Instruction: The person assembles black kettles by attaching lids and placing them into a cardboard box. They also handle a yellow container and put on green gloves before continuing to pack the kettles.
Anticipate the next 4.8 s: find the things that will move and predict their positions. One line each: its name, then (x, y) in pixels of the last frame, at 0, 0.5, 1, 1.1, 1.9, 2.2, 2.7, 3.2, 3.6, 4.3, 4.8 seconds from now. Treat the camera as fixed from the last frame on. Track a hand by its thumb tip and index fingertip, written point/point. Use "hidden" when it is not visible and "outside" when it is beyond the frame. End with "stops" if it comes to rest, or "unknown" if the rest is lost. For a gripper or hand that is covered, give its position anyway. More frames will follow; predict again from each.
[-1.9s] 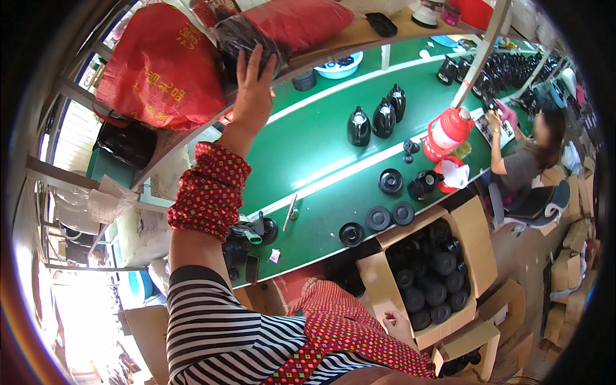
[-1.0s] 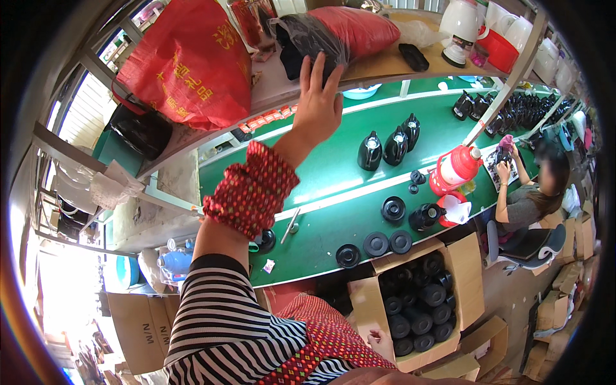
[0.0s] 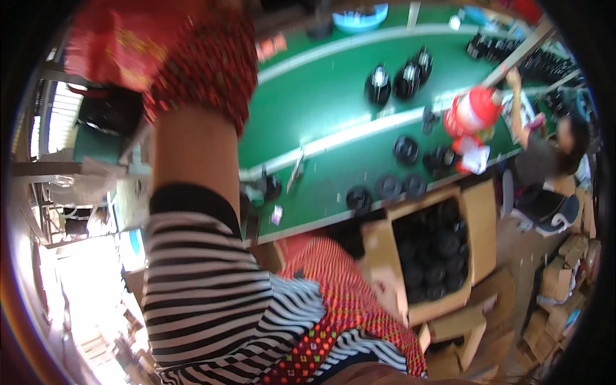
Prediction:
left hand: outside (244, 5)/(246, 5) outside outside outside outside (319, 235)/(321, 216) (331, 296)/(333, 271) (351, 271)/(354, 243) (331, 236)/(335, 225) (283, 213)/(275, 205)
right hand: (375, 287)/(374, 284) (378, 289)/(377, 286) (379, 286)/(378, 283) (380, 283)/(379, 280) (379, 287)/(379, 285) (376, 291)/(375, 288) (360, 294)/(367, 288) (334, 307)/(345, 292) (359, 273)/(369, 261) (378, 252)/(383, 248) (357, 259)/(358, 256)

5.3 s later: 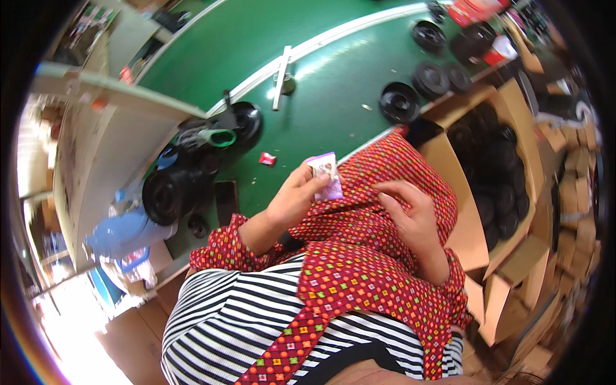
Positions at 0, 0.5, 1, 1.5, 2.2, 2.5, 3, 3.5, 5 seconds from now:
purple and white snack packet: (325, 176) (396, 225) (395, 231) (397, 226) (412, 221) (419, 219) (423, 219) (421, 216) (411, 217)
left hand: (326, 171)/(333, 163) (395, 229)/(402, 224) (390, 219)/(392, 216) (390, 228)/(390, 219) (399, 228)/(396, 222) (408, 223)/(413, 220) (408, 214)/(411, 218) (398, 216)/(409, 211) (394, 221)/(407, 214)
right hand: (385, 197)/(382, 189) (403, 218)/(402, 214) (403, 228)/(405, 223) (401, 230)/(400, 223) (409, 214)/(405, 218) (428, 204)/(416, 210) (447, 209)/(441, 209) (436, 234)/(457, 223) (410, 231)/(422, 221)

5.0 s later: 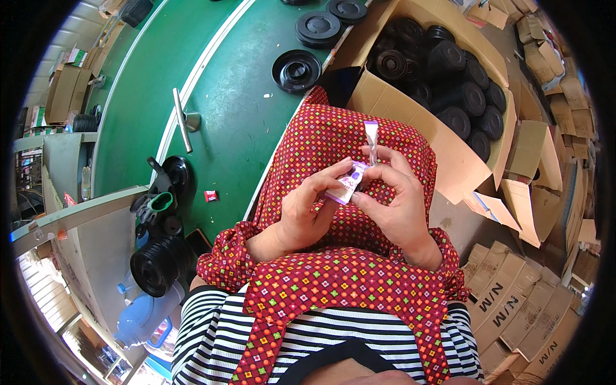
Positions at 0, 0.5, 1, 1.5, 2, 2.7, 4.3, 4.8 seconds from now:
small red wrapped candy: (211, 195) (211, 195) (211, 195) (211, 195) (211, 195) (211, 195) (216, 191) (298, 176)
left hand: (335, 194)/(339, 182) (347, 199)/(343, 172) (340, 194)/(338, 184) (335, 188)/(333, 183) (334, 185)/(336, 184) (333, 179)/(337, 175) (217, 196)/(213, 188) (300, 183)/(295, 171)
right hand: (353, 197)/(361, 180) (360, 192)/(367, 178) (352, 197)/(354, 183) (352, 198)/(357, 185) (354, 203)/(361, 192) (393, 284)/(383, 258) (462, 218)/(469, 206) (335, 173)/(322, 161)

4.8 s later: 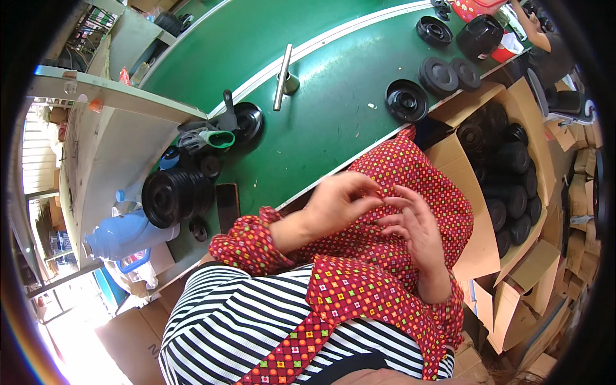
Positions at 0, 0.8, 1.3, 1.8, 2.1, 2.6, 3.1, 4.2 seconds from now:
small red wrapped candy: (375, 193) (473, 259) (471, 270) (469, 265) (470, 262) (441, 268) (410, 288) (410, 327)
round black plastic lid: (406, 101) (406, 101) (406, 101) (407, 100) (423, 125) (374, 66) (388, 71) (388, 71)
left hand: (371, 200)/(373, 187) (362, 118)/(362, 107) (391, 162)/(395, 147) (398, 138)/(405, 123) (404, 137)/(401, 131) (357, 66)/(352, 62) (392, 235)/(399, 235) (388, 283)/(392, 282)
right hand: (408, 209)/(400, 193) (481, 257)/(477, 250) (478, 270)/(475, 262) (479, 263)/(474, 256) (478, 259)/(474, 253) (417, 268)/(419, 249) (389, 272)/(390, 266) (398, 306)/(398, 296)

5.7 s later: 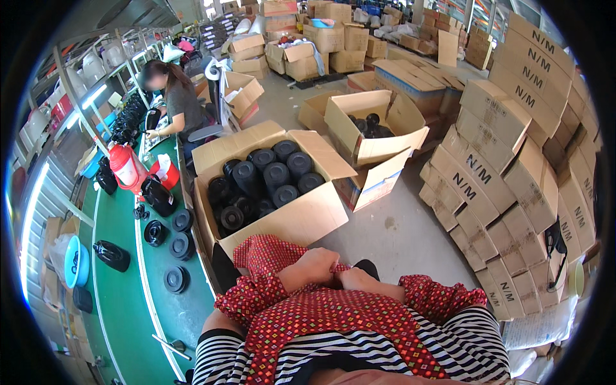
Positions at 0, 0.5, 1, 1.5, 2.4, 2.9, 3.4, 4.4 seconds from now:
green and black work glove: outside outside outside outside outside outside (169, 382) (351, 174)
green and black work glove: hidden hidden hidden hidden outside outside outside (309, 192)
open cardboard box of black lids: (267, 185) (267, 188) (259, 196) (262, 190) stops
left hand: (334, 275)/(328, 267) (304, 233)/(299, 231) (274, 221)/(270, 225) (208, 161)/(212, 158) (218, 373)/outside outside outside (314, 216)/(320, 202)
right hand: (335, 283)/(334, 279) (268, 268)/(275, 253) (285, 227)/(276, 223) (320, 241)/(308, 237) (315, 207)/(316, 209) (325, 211)/(327, 212) (314, 224)/(316, 225) (350, 193)/(352, 182)

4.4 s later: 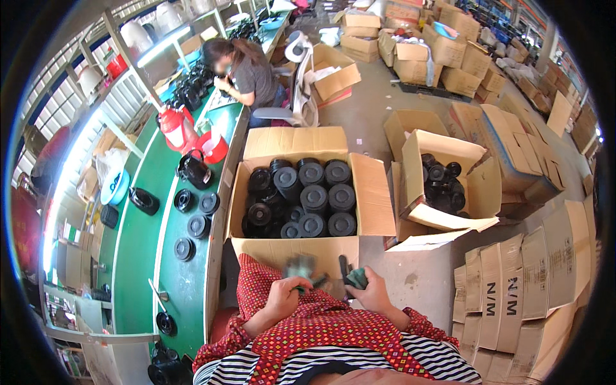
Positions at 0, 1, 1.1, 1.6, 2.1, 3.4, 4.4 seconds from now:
green and black work glove: (353, 276) (360, 293) (350, 284) (353, 263) (344, 257) (359, 262) (396, 230)
green and black work glove: (300, 271) (345, 309) (345, 309) hidden hidden hidden hidden
left hand: (295, 292)/(308, 282) (346, 285)/(344, 286) (348, 283)/(346, 285) (356, 281)/(350, 279) (356, 280)/(354, 278) (373, 294)/(366, 291) (380, 269)/(379, 260)
right hand: (346, 285)/(357, 275) (361, 289)/(360, 283) (357, 291)/(357, 284) (355, 285)/(351, 279) (352, 256)/(348, 255) (347, 237)/(344, 227) (392, 201)/(399, 173)

